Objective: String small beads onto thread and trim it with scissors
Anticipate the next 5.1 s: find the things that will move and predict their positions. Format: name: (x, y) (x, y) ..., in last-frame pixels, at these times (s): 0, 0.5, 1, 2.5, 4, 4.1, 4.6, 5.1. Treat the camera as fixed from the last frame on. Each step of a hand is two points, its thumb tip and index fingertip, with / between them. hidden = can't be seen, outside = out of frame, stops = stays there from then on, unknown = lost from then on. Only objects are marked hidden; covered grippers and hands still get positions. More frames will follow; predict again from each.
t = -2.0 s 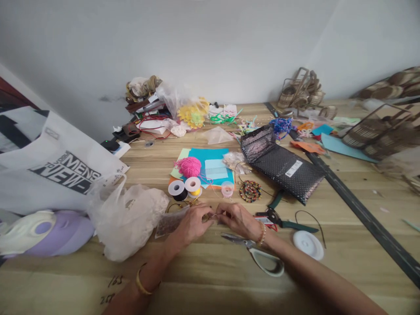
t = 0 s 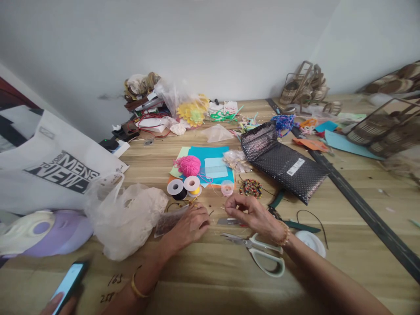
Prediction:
small pink thread spool: (227, 188) (227, 188) (220, 202) (221, 198) (224, 200) stops
thin pale pink thread: (224, 207) (228, 220) (222, 228) (211, 228) (218, 222) (218, 222) (215, 188) (214, 192)
left hand: (209, 225)/(210, 230) (215, 220)/(216, 222) (218, 217)/(217, 218) (205, 204)/(208, 206) (211, 197)/(212, 199) stops
right hand: (226, 210)/(229, 216) (245, 218)/(245, 223) (234, 276)/(235, 288) (225, 205)/(220, 199) (221, 196)/(214, 190) (218, 195)/(213, 193) (225, 184)/(222, 183) (219, 187)/(218, 190)

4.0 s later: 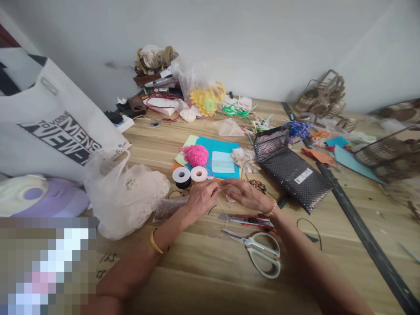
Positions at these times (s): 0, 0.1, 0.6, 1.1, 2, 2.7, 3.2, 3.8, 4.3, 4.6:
small pink thread spool: (230, 196) (230, 195) (231, 194) (231, 194) (229, 189) stops
thin pale pink thread: (221, 217) (221, 217) (222, 182) (221, 187) (220, 203) (222, 189) stops
right hand: (228, 192)/(221, 185) (226, 190)/(219, 187) (233, 180)/(229, 178) (227, 182)/(225, 185) (230, 183)/(229, 187) (231, 184)/(229, 186) (230, 186)/(228, 187) (230, 188)/(228, 182) (230, 188)/(228, 184) (233, 185)/(233, 190)

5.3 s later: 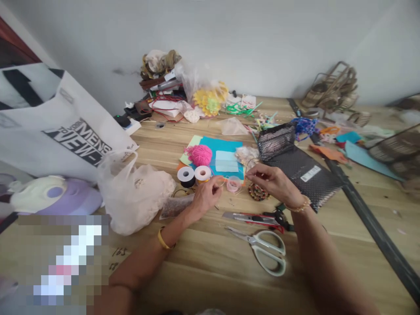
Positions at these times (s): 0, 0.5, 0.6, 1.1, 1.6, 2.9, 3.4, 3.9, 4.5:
thin pale pink thread: (235, 179) (239, 182) (239, 185) (241, 190) (238, 195) (238, 200) (231, 203) stops
left hand: (219, 190)/(224, 179) (224, 189)/(226, 184) (227, 190)/(226, 189) (232, 190)/(233, 188) (229, 195)/(229, 199) (237, 203)/(231, 201) (229, 203)/(229, 202) (229, 206)/(229, 202) (226, 203)/(229, 201)
right hand: (249, 177)/(249, 182) (254, 182)/(253, 188) (254, 190)/(253, 194) (247, 193)/(246, 198) (249, 196)/(244, 192) (243, 199)/(242, 203) (234, 205)/(232, 209) (235, 205)/(232, 206) (230, 208)/(230, 212)

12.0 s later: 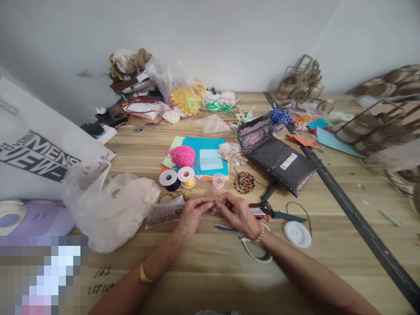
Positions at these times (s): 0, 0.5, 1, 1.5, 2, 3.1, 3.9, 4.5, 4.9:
thin pale pink thread: (215, 198) (214, 198) (214, 198) (214, 198) (213, 198) (212, 198) (211, 198) (219, 207) (217, 193)
left hand: (215, 204)/(215, 202) (214, 204)/(213, 201) (214, 205)/(213, 202) (214, 205)/(213, 203) (214, 204)/(212, 204) (216, 206)/(212, 208) (202, 207)/(197, 209) (214, 211)/(216, 216) (208, 202)/(209, 205)
right hand: (217, 205)/(218, 208) (216, 205)/(217, 209) (215, 204)/(216, 210) (216, 206)/(214, 207) (215, 207)/(216, 206) (214, 209)/(214, 205) (220, 205)/(217, 206) (223, 218)/(219, 217) (222, 207)/(223, 211)

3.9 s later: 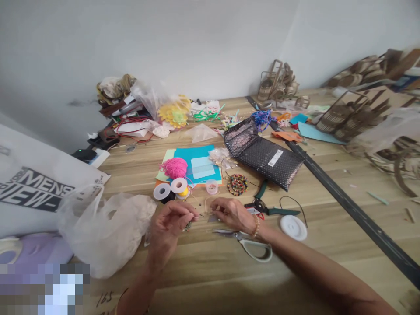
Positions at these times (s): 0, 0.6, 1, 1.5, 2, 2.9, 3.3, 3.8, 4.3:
thin pale pink thread: (205, 206) (209, 213) (208, 199) (217, 201) (206, 204) stops
left hand: (191, 216)/(187, 218) (206, 218)/(207, 222) (200, 210)/(201, 212) (194, 213)/(196, 216) (196, 214)/(197, 219) (203, 212)/(203, 214) (203, 212)/(203, 213) (204, 214)/(204, 216) (206, 215)/(207, 217)
right hand: (215, 211)/(212, 212) (212, 223)/(210, 223) (215, 213)/(216, 216) (219, 211)/(223, 213) (214, 225)/(218, 226) (206, 214)/(210, 218) stops

